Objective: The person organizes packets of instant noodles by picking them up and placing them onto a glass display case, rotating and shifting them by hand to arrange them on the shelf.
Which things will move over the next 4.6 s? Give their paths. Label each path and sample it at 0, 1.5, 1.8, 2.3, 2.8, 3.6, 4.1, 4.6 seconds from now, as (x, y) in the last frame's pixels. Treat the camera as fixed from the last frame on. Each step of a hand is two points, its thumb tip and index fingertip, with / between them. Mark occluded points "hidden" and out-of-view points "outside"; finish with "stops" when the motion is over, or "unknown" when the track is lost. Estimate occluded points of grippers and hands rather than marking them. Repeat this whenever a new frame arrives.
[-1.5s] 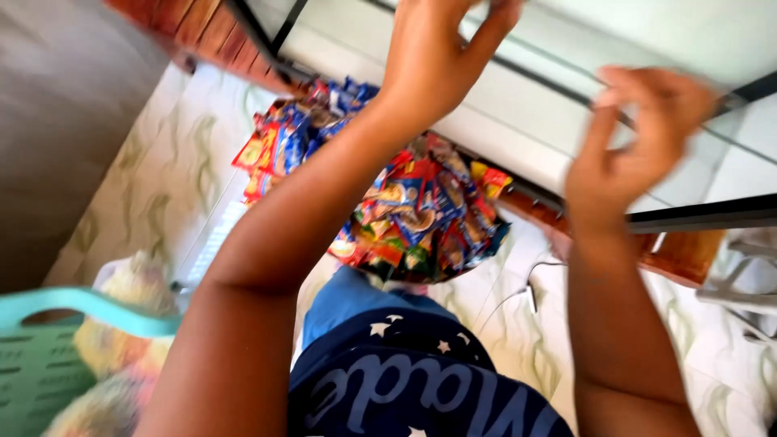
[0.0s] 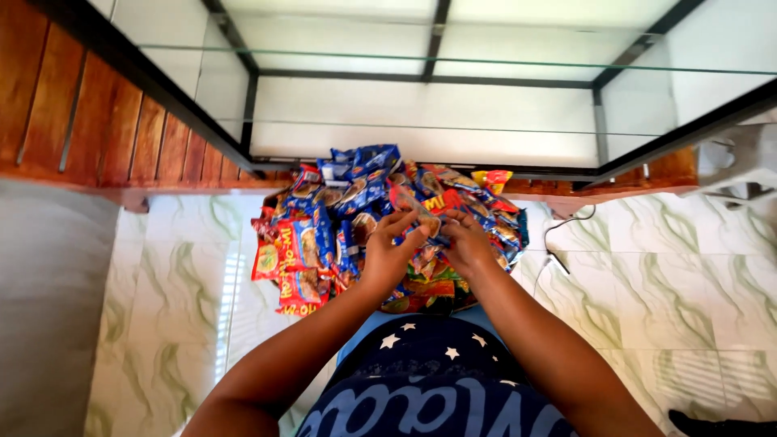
red Ho-Mi noodle packet: (422, 212) (648, 191) (769, 182) outside outside outside outside outside
left hand: (424, 231)/(416, 216) (575, 206)/(594, 168) (691, 211)/(764, 190) outside outside outside outside outside
right hand: (444, 224)/(446, 212) (656, 175)/(659, 155) (750, 132)/(764, 116) outside outside outside outside outside

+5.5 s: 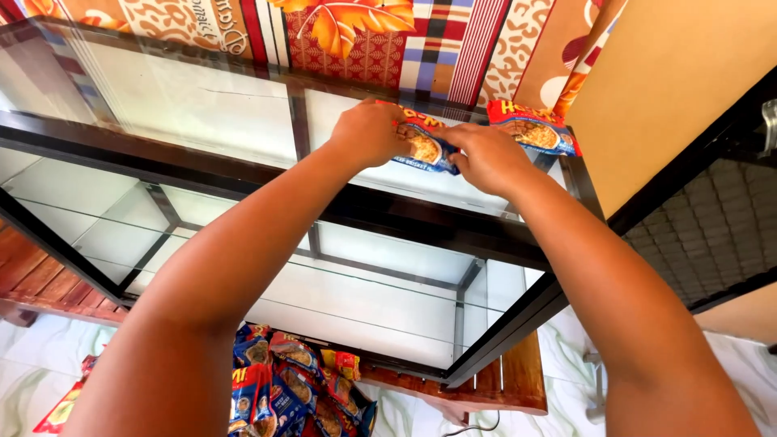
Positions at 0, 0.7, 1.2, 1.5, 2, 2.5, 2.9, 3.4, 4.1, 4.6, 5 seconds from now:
red Ho-Mi noodle packet: (419, 140) (439, 111) (438, 107) (447, 45) stops
red Ho-Mi noodle packet: (533, 129) (514, 122) (510, 122) hidden hidden hidden hidden hidden hidden (562, 84) (562, 84)
red Ho-Mi noodle packet: hidden hidden hidden hidden (123, 380) (241, 366) (238, 354) (221, 337) (128, 272) (392, 116) (479, 114)
red Ho-Mi noodle packet: hidden hidden hidden hidden hidden hidden hidden hidden (248, 245) (480, 153) (516, 173)
left hand: (409, 155)/(401, 115) (461, 139)/(470, 111) (479, 136)/(491, 104) (396, 97)/(396, 92) (158, 306)/(158, 297) (228, 383)/(221, 361) (222, 369)/(221, 360) (202, 334)/(212, 330) (163, 272)/(144, 212) (390, 95)/(395, 86) (465, 102)/(458, 109)
right hand: (451, 160)/(436, 136) (502, 158)/(493, 131) (504, 141)/(500, 115) (438, 95)/(423, 93) (163, 306)/(159, 298) (271, 363)/(297, 349) (270, 356)/(271, 357) (267, 336)/(266, 340) (198, 308)/(256, 238) (429, 161)/(463, 105) (532, 163)/(538, 141)

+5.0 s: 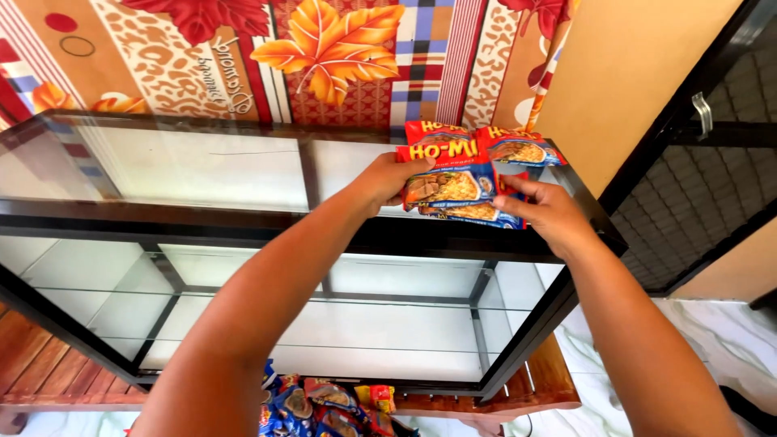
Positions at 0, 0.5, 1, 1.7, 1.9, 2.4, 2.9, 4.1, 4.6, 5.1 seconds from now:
red Ho-Mi noodle packet: (447, 171) (435, 195) (433, 192) (424, 184) (423, 183) (410, 195) hidden hidden hidden hidden
red Ho-Mi noodle packet: (486, 209) (521, 202) (509, 196) (497, 183) (497, 181) (488, 183) hidden hidden hidden hidden
left hand: (431, 161)/(425, 165) (434, 199)/(424, 164) (434, 217)/(435, 176) (437, 204)/(432, 170) (435, 202)/(430, 169) (407, 205)/(403, 181) unknown
right hand: (497, 199)/(496, 179) (542, 207)/(547, 182) (516, 220)/(504, 183) (503, 209)/(493, 175) (505, 207)/(493, 173) (495, 202)/(487, 171) (379, 311)/(387, 311) outside outside (332, 434)/outside

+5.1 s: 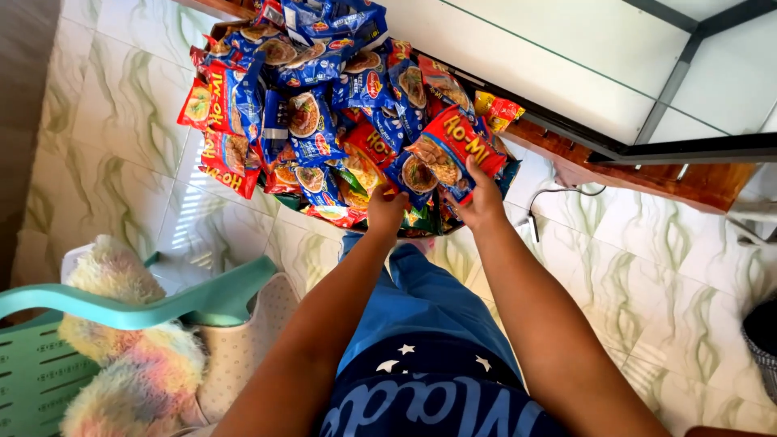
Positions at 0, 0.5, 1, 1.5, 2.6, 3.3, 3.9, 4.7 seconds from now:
red Ho-Mi noodle packet: (455, 152) (420, 159) (446, 160) (543, 132) hidden hidden hidden hidden
red Ho-Mi noodle packet: (368, 155) (343, 180) (340, 171) (450, 86) hidden hidden hidden hidden
left hand: (405, 193)/(394, 185) (324, 194)/(325, 192) (298, 180)/(303, 173) (406, 116)/(407, 95) unknown
right hand: (473, 155)/(461, 154) (436, 163)/(433, 156) (475, 169)/(460, 157) (602, 153)/(565, 115) unknown

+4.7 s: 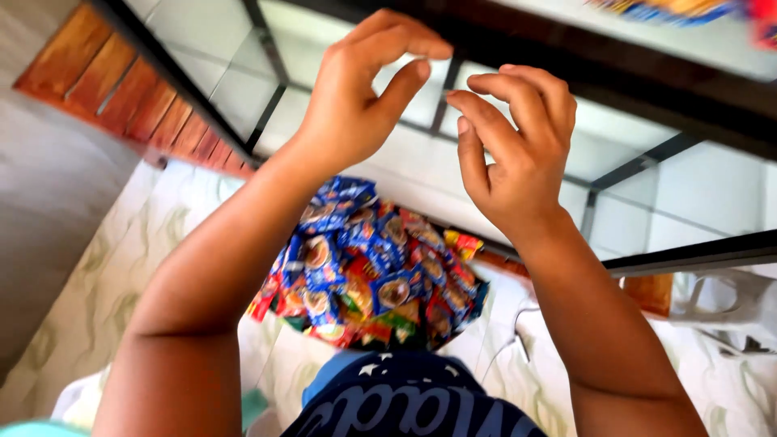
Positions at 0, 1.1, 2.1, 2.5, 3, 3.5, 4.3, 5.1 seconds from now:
red Ho-Mi noodle packet: hidden hidden (299, 254) (293, 244) (294, 241) (294, 251) (278, 239) (348, 234)
blue noodle packet: (319, 255) (336, 235) (357, 228) (394, 230) (400, 237) (415, 238) stops
left hand: (425, 66)/(443, 51) (262, 260)/(259, 255) (300, 263)/(290, 249) (354, 243)/(348, 217) (305, 253)/(297, 247) (304, 260)/(299, 256) (256, 250)/(260, 237) (313, 261)/(303, 257)
right hand: (465, 116)/(455, 100) (319, 246)/(321, 229) (345, 232)/(341, 218) (385, 230)/(387, 218) (381, 231)/(394, 213) (337, 269)/(322, 255) (316, 261)/(322, 244) (361, 243)/(369, 241)

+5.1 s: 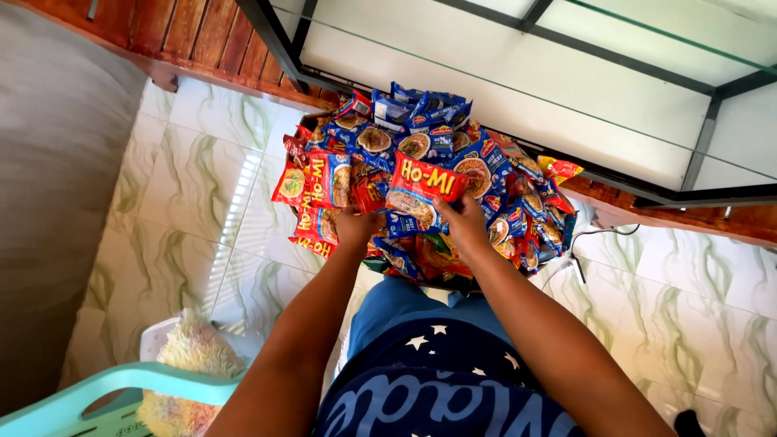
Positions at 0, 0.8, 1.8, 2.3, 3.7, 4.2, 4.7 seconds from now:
red Ho-Mi noodle packet: (424, 192) (452, 205) hidden hidden outside hidden hidden
red Ho-Mi noodle packet: (370, 194) (356, 194) outside outside outside hidden hidden
left hand: (375, 213)/(362, 208) (341, 205)/(338, 205) unknown
right hand: (436, 199)/(441, 194) (464, 210)/(467, 201) unknown

